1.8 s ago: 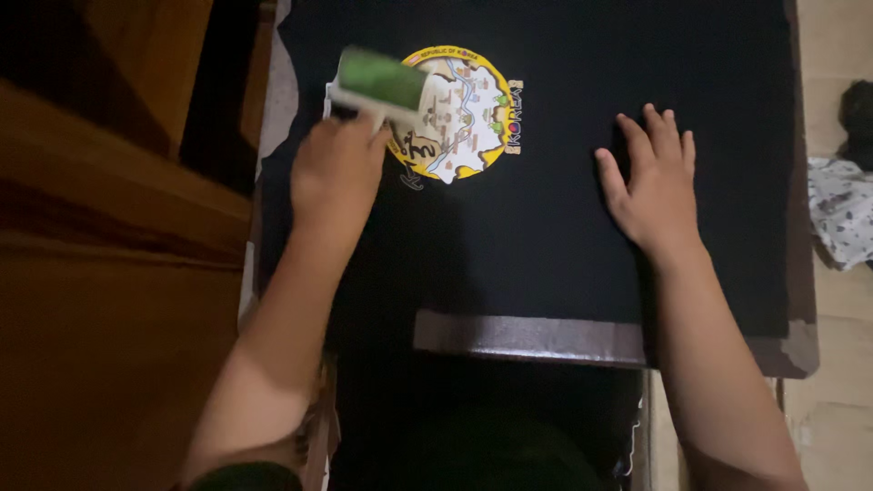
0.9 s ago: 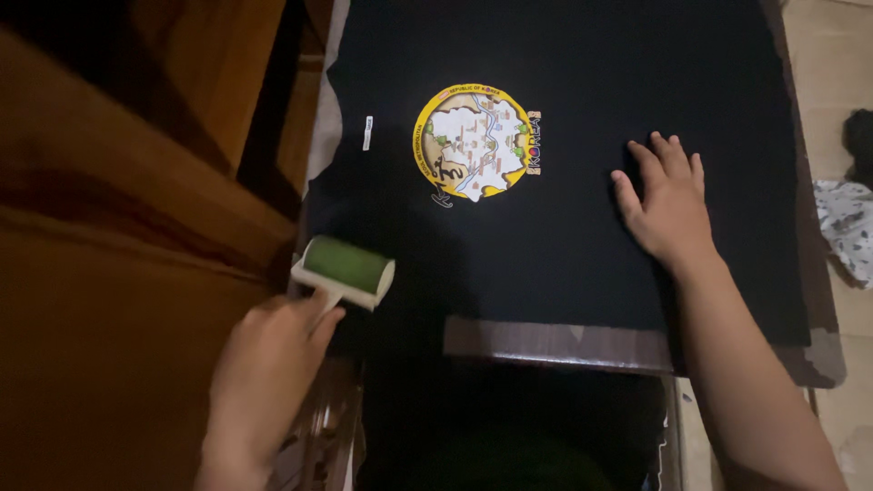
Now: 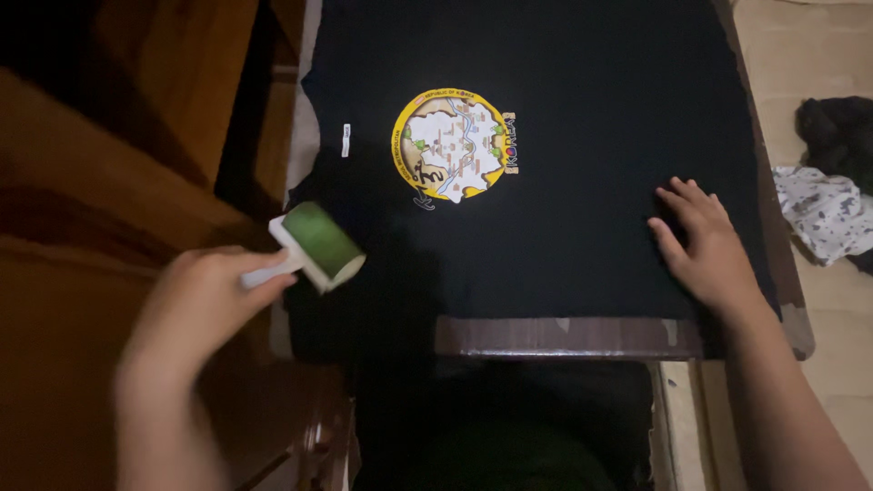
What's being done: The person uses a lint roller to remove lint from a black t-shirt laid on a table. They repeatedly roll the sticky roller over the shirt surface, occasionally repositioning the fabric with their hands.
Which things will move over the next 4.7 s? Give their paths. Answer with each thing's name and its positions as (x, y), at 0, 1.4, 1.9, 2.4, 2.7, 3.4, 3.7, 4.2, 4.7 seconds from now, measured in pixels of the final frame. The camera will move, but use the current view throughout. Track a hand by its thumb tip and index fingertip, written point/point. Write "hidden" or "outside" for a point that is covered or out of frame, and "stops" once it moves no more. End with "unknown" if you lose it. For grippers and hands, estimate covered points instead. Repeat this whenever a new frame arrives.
green lint roller with white handle: (312, 251) (325, 257) (578, 167) (527, 193) (479, 212) (780, 175) (764, 204) (764, 181) (794, 152)
left hand: (286, 281)/(282, 258) (299, 283)/(290, 265) (554, 189)/(548, 165) (501, 214)/(495, 194) (452, 236)/(446, 217) (762, 189)/(747, 181) (740, 226)/(749, 230) (706, 238)/(715, 217) (624, 163)/(615, 121)
right hand: (655, 222)/(663, 190) (722, 239)/(745, 205) (755, 273)/(774, 243) (754, 275)/(777, 247) (776, 267)/(807, 242) (786, 285)/(822, 266) (721, 286)/(766, 236) (743, 219)/(765, 194) (814, 184)/(814, 186)

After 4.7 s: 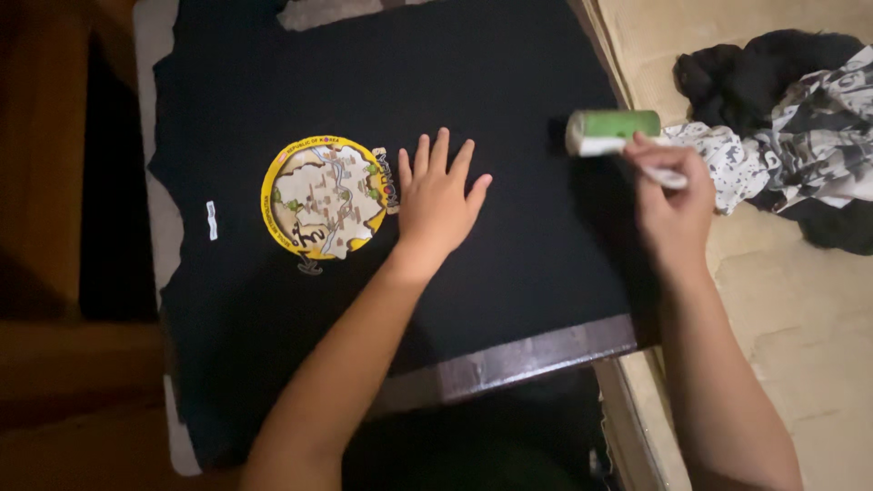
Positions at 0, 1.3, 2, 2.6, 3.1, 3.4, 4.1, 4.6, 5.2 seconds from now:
green lint roller with white handle: (619, 138) (610, 202) (571, 69) (632, 268) (605, 168) (634, 238) (598, 175) (655, 299) (584, 148)
left hand: (486, 178)/(467, 140) (479, 172)/(460, 132) (480, 177)/(462, 138) (476, 176)/(457, 136) (504, 209)/(497, 171) (502, 213)/(498, 174) (493, 204)/(500, 178) (489, 202)/(495, 175) (440, 203)/(415, 165)
right hand: (643, 162)/(643, 164) (639, 230)/(683, 228) (589, 83)/(626, 68) (657, 305)/(709, 302) (620, 187)/(666, 170) (666, 259)/(713, 256) (622, 192)/(660, 184) (699, 337)/(750, 331) (602, 161)/(643, 143)

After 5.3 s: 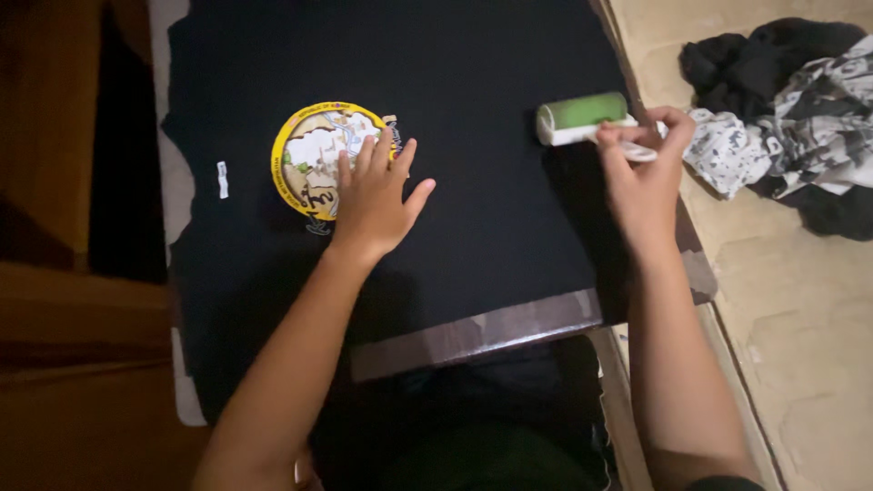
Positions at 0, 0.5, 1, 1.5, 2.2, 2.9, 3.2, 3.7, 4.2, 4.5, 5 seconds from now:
green lint roller with white handle: (588, 124) (634, 252) (551, 101) (624, 217) (487, 161) (579, 266) (494, 233) (527, 226) (592, 219) (470, 223) (543, 218)
left hand: (434, 182)/(411, 140) (433, 180)/(407, 138) (436, 184)/(413, 142) (435, 183)/(410, 140) (359, 121)/(374, 117) (378, 139)/(381, 132) (369, 140)/(370, 132) (374, 146)/(377, 142) (393, 155)/(392, 145) (369, 141)/(367, 130) (360, 141)/(359, 130)
right hand: (607, 133)/(648, 118) (670, 287)/(715, 267) (582, 116)/(615, 74) (676, 234)/(719, 197) (538, 155)/(557, 127) (637, 272)/(662, 226) (549, 223)/(553, 177) (590, 191)/(588, 156) (662, 189)/(667, 170) (529, 182)/(525, 170) (601, 179)/(607, 151)

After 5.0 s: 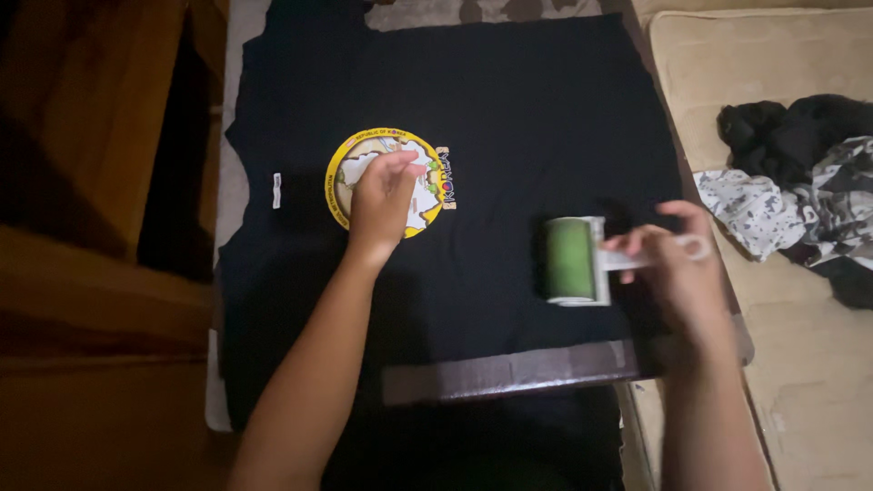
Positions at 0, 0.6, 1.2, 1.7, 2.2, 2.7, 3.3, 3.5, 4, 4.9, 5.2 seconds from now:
green lint roller with white handle: (587, 261) (568, 256) (459, 237) (463, 246) (443, 252) (428, 244) (431, 245) (427, 244) (431, 242) (438, 237) (439, 237)
left hand: (416, 165)/(415, 154) (489, 212)/(486, 190) (508, 260)/(525, 213) (528, 277)/(535, 247) (516, 274)/(525, 263) (525, 268)/(523, 229) (528, 264)/(526, 231) (526, 259)/(522, 228) (528, 260)/(527, 229) (531, 251)/(525, 224) (527, 259)/(526, 221)
right hand: (652, 230)/(662, 202) (620, 242)/(647, 200) (530, 234)/(545, 203) (602, 179)/(578, 156) (554, 193)/(552, 157) (564, 196)/(557, 158) (592, 197)/(588, 153) (577, 205)/(577, 161) (587, 198)/(584, 157) (569, 206)/(568, 163) (582, 200)/(575, 159)

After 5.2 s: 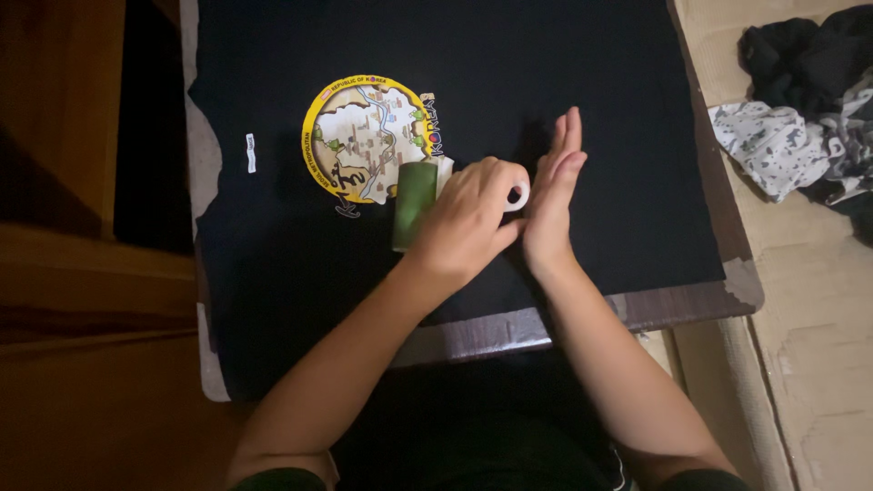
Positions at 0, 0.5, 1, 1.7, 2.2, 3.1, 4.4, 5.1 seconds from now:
green lint roller with white handle: (424, 203) (421, 197) (426, 214) (516, 189) (367, 241) (523, 229) (464, 248) (514, 243)
left hand: (522, 224)/(520, 183) (515, 179)/(496, 178) (404, 180)/(405, 175) (501, 169)/(487, 162) (321, 223)/(304, 228) (502, 214)/(490, 208) (463, 218)/(452, 209) (568, 282)/(578, 230)
right hand: (583, 157)/(578, 109) (561, 161)/(604, 113) (577, 214)/(598, 164) (640, 207)/(665, 173) (648, 209)/(665, 173) (660, 219)/(665, 202) (679, 216)/(686, 201) (604, 243)/(615, 209)

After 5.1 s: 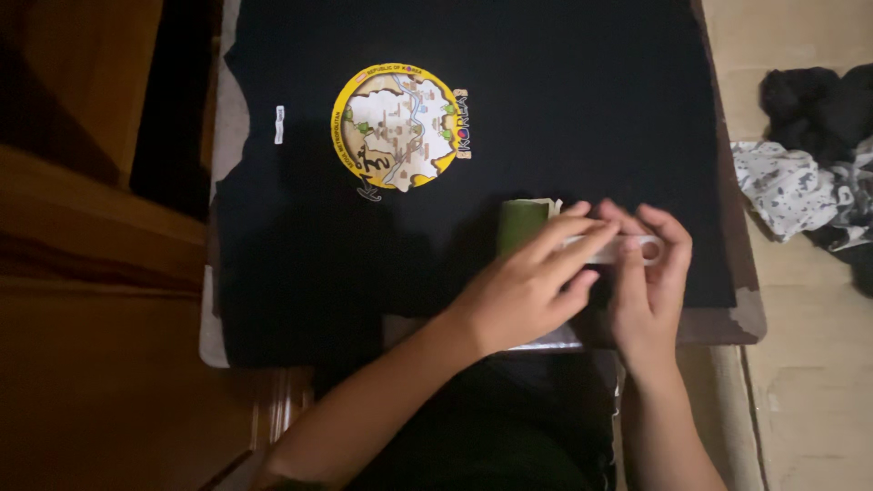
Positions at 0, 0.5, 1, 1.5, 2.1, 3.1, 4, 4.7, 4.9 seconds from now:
green lint roller with white handle: (540, 230) (480, 247) (533, 251) (562, 251) (622, 248) (561, 223) (481, 157) (543, 205) (491, 139)
left hand: (592, 274)/(611, 222) (304, 226)/(273, 196) (307, 229)/(267, 197) (355, 156)/(326, 118) (351, 150)/(318, 105) (342, 144)/(311, 101) (334, 142)/(309, 105) (373, 176)/(360, 133) (371, 177)/(361, 136)
right hand: (630, 241)/(646, 209) (552, 236)/(574, 210) (609, 245)/(634, 223) (637, 249)/(673, 213) (700, 240)/(710, 233) (605, 241)/(631, 220) (498, 165)/(534, 142) (558, 227)/(602, 220) (510, 140)/(551, 133)

